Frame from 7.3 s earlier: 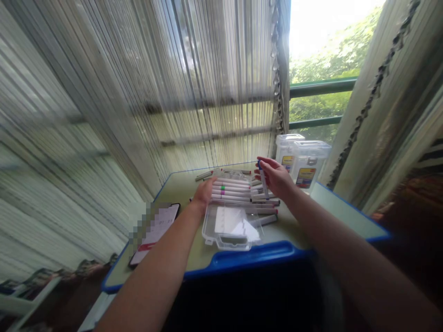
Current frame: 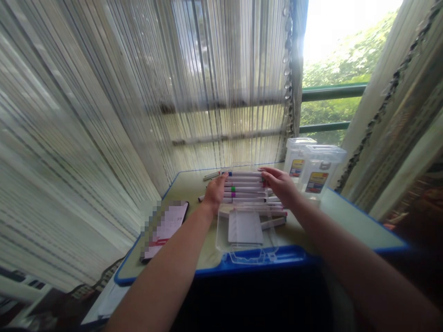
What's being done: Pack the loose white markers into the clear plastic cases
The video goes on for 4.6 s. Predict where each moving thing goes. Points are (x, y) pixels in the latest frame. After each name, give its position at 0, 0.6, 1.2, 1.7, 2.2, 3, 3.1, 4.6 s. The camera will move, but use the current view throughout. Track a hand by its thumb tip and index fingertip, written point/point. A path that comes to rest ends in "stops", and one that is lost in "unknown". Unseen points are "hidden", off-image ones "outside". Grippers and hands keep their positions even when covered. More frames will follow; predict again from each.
clear plastic hinged marker case: (245, 208) (244, 207) (240, 206) (239, 205) (225, 181) (223, 180) (223, 181) (262, 214)
white marker with blue cap: (245, 174) (243, 173) (238, 175) (237, 174) (207, 163) (206, 163) (206, 164) (247, 190)
white marker with green cap: (267, 224) (267, 224) (267, 224) (267, 224) (267, 224) (247, 227) (248, 226) hidden
right hand: (260, 172)/(257, 171) (263, 172)/(257, 173) (266, 199)/(268, 201) (264, 200)/(264, 200) (260, 207)/(261, 206) (260, 236)/(255, 229) (260, 232)/(255, 229) (260, 178)/(253, 179)

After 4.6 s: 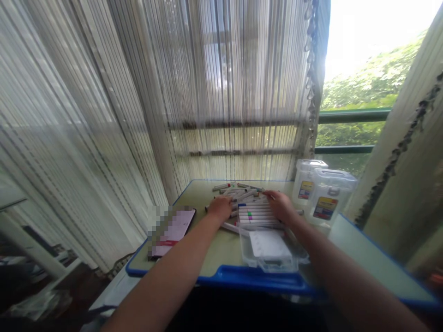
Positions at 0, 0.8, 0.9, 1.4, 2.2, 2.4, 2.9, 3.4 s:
clear plastic hinged marker case: (264, 231) (264, 231) (264, 230) (265, 230) (264, 231) (264, 231) (255, 225) (244, 212)
white marker with blue cap: (253, 205) (254, 204) (254, 203) (255, 203) (257, 202) (257, 202) (254, 196) (244, 183)
white marker with grayish cap: hidden hidden (230, 189) (250, 197) (284, 175) (281, 183) (268, 190) (267, 198)
left hand: (232, 200)/(233, 198) (226, 196)/(228, 192) (226, 192)/(229, 189) (247, 198)/(248, 196) (240, 209)/(238, 215) (243, 208)/(240, 217) (242, 204)/(240, 208) (229, 188)/(233, 189)
right hand: (267, 195)/(260, 194) (268, 194)/(271, 201) (266, 195)/(267, 199) (261, 196)/(258, 192) (279, 186)/(275, 175) (273, 191)/(271, 178) (270, 192)/(264, 184) (262, 197)/(259, 194)

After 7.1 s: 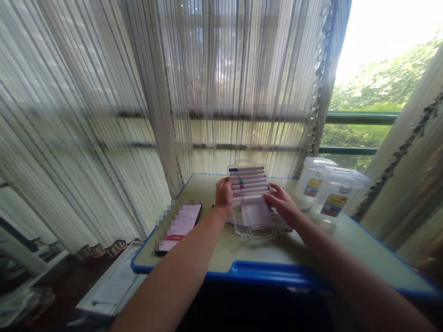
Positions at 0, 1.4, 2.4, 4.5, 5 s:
clear plastic hinged marker case: (251, 198) (258, 193) (258, 196) (261, 214) (263, 218)
white marker with blue cap: (246, 169) (255, 163) (254, 167) (257, 178) (261, 182)
white marker with grayish cap: (251, 197) (257, 188) (257, 193) (259, 208) (262, 212)
left hand: (236, 179)/(236, 178) (253, 193)/(242, 172) (248, 185)/(246, 176) (245, 180)/(249, 188) (244, 178)/(249, 192)
right hand: (263, 193)/(265, 186) (269, 189)/(268, 183) (273, 185)/(271, 188) (274, 183)/(269, 193) (276, 181)/(272, 196)

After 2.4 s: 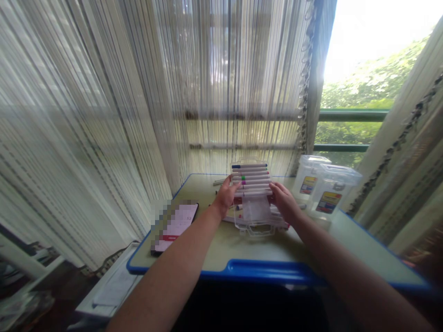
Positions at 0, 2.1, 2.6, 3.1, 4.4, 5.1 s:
clear plastic hinged marker case: (253, 196) (256, 213) (259, 217) (252, 210) (250, 196) (263, 187)
white marker with blue cap: (249, 166) (253, 178) (256, 181) (249, 177) (249, 165) (266, 160)
white marker with grayish cap: (253, 192) (255, 207) (257, 212) (251, 204) (249, 192) (263, 183)
left hand: (243, 185)/(241, 176) (240, 179)/(245, 188) (239, 178)/(245, 192) (233, 175)/(238, 186) (231, 172)/(239, 181) (236, 196)/(242, 193)
right hand: (268, 184)/(266, 187) (269, 182)/(265, 192) (271, 180)/(267, 195) (260, 192)/(259, 186) (263, 195)/(263, 184) (275, 189)/(277, 178)

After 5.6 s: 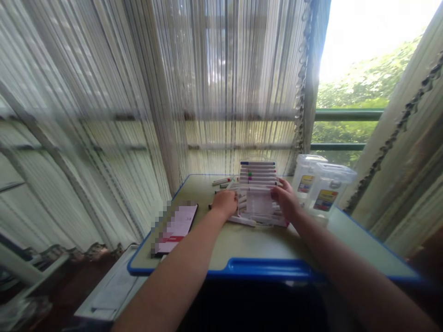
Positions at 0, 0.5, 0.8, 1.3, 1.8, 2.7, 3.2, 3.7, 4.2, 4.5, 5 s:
white marker with dark cap: hidden (235, 195) (233, 188) (232, 176) (235, 170) (254, 186) (258, 189) (256, 190) (257, 187) (253, 194) (253, 193)
left hand: (237, 198)/(239, 201) (235, 199)/(238, 199) (233, 194)/(237, 195) (225, 182)/(225, 180) (225, 179)/(223, 177) (243, 187)/(244, 186) (234, 181)/(235, 181) (243, 186)/(241, 187) (244, 183)/(244, 185) (242, 184)/(245, 185) (237, 184)/(242, 184)
right hand: (271, 189)/(272, 179) (271, 190)/(272, 180) (272, 190)/(273, 180) (272, 190)/(277, 177) (273, 189)/(278, 175) (271, 193)/(268, 186) stops

